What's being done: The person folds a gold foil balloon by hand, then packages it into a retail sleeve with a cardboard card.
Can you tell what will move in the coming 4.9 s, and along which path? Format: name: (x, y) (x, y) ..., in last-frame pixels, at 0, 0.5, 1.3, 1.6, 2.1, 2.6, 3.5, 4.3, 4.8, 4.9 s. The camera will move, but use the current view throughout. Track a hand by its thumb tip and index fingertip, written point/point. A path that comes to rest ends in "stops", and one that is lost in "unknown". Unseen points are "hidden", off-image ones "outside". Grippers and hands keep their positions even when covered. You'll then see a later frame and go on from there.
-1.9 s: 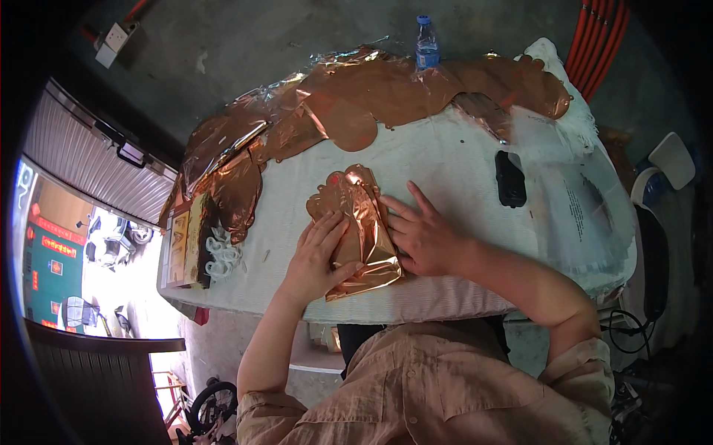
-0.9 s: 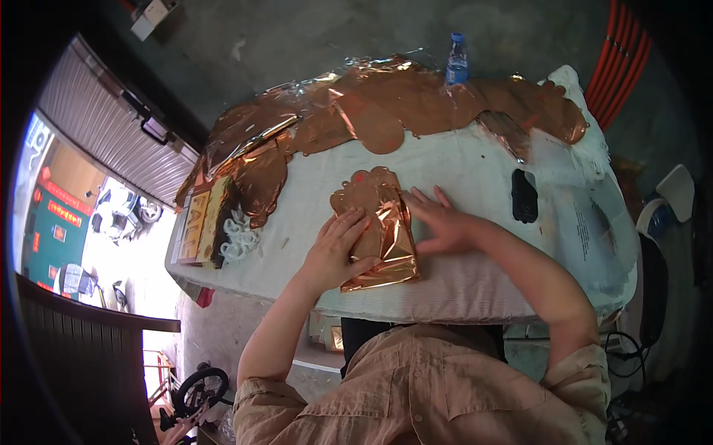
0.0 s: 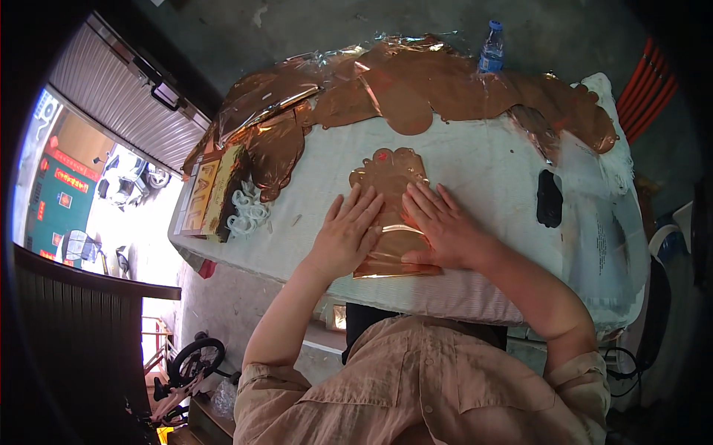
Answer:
gold foil balloon: (394, 216) (391, 214) (391, 215) (391, 214) (390, 215) (389, 211) (391, 218) (400, 223) (401, 229) (400, 233)
left hand: (381, 235)/(378, 197) (356, 214)/(338, 201) (350, 236)/(356, 223) (348, 232)/(354, 211) (360, 215)/(348, 193) (362, 194)/(350, 196) (353, 201)/(349, 199) (369, 217)/(368, 224) (373, 227)/(366, 235) (370, 228)/(362, 234)

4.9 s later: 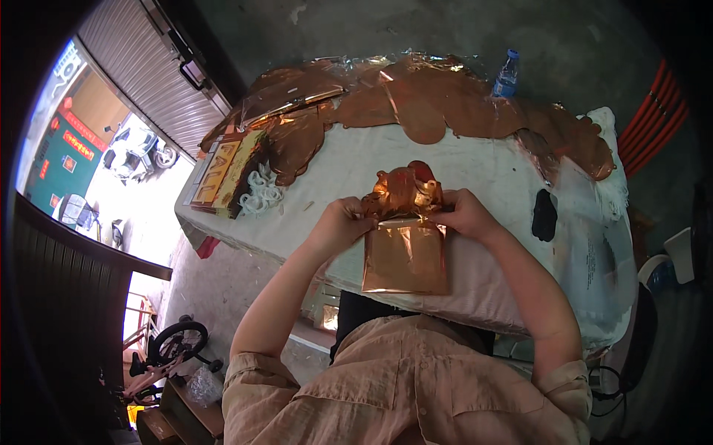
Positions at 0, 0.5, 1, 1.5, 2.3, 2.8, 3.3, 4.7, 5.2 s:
gold foil balloon: (404, 231) (409, 258) (411, 259) (406, 260) (403, 263) stops
left hand: (377, 224)/(369, 228) (361, 236)/(374, 228) (392, 289)/(400, 263) (392, 291)/(397, 269) (350, 265)/(358, 250) (363, 247)/(374, 237) (357, 242)/(367, 228) (374, 252)/(375, 243) (374, 255)/(376, 243)
right hand: (428, 216)/(427, 215) (440, 236)/(439, 231) (449, 241)/(440, 232) (417, 259)/(412, 225) (409, 277)/(413, 227) unknown

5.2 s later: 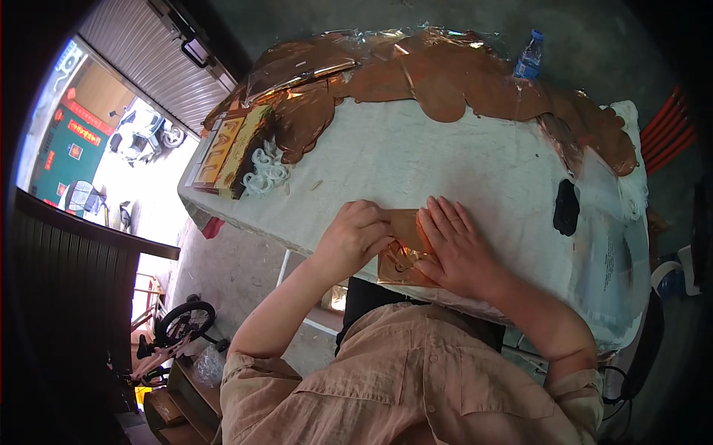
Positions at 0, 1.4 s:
left hand: (386, 240)/(388, 227) (378, 290)/(395, 249)

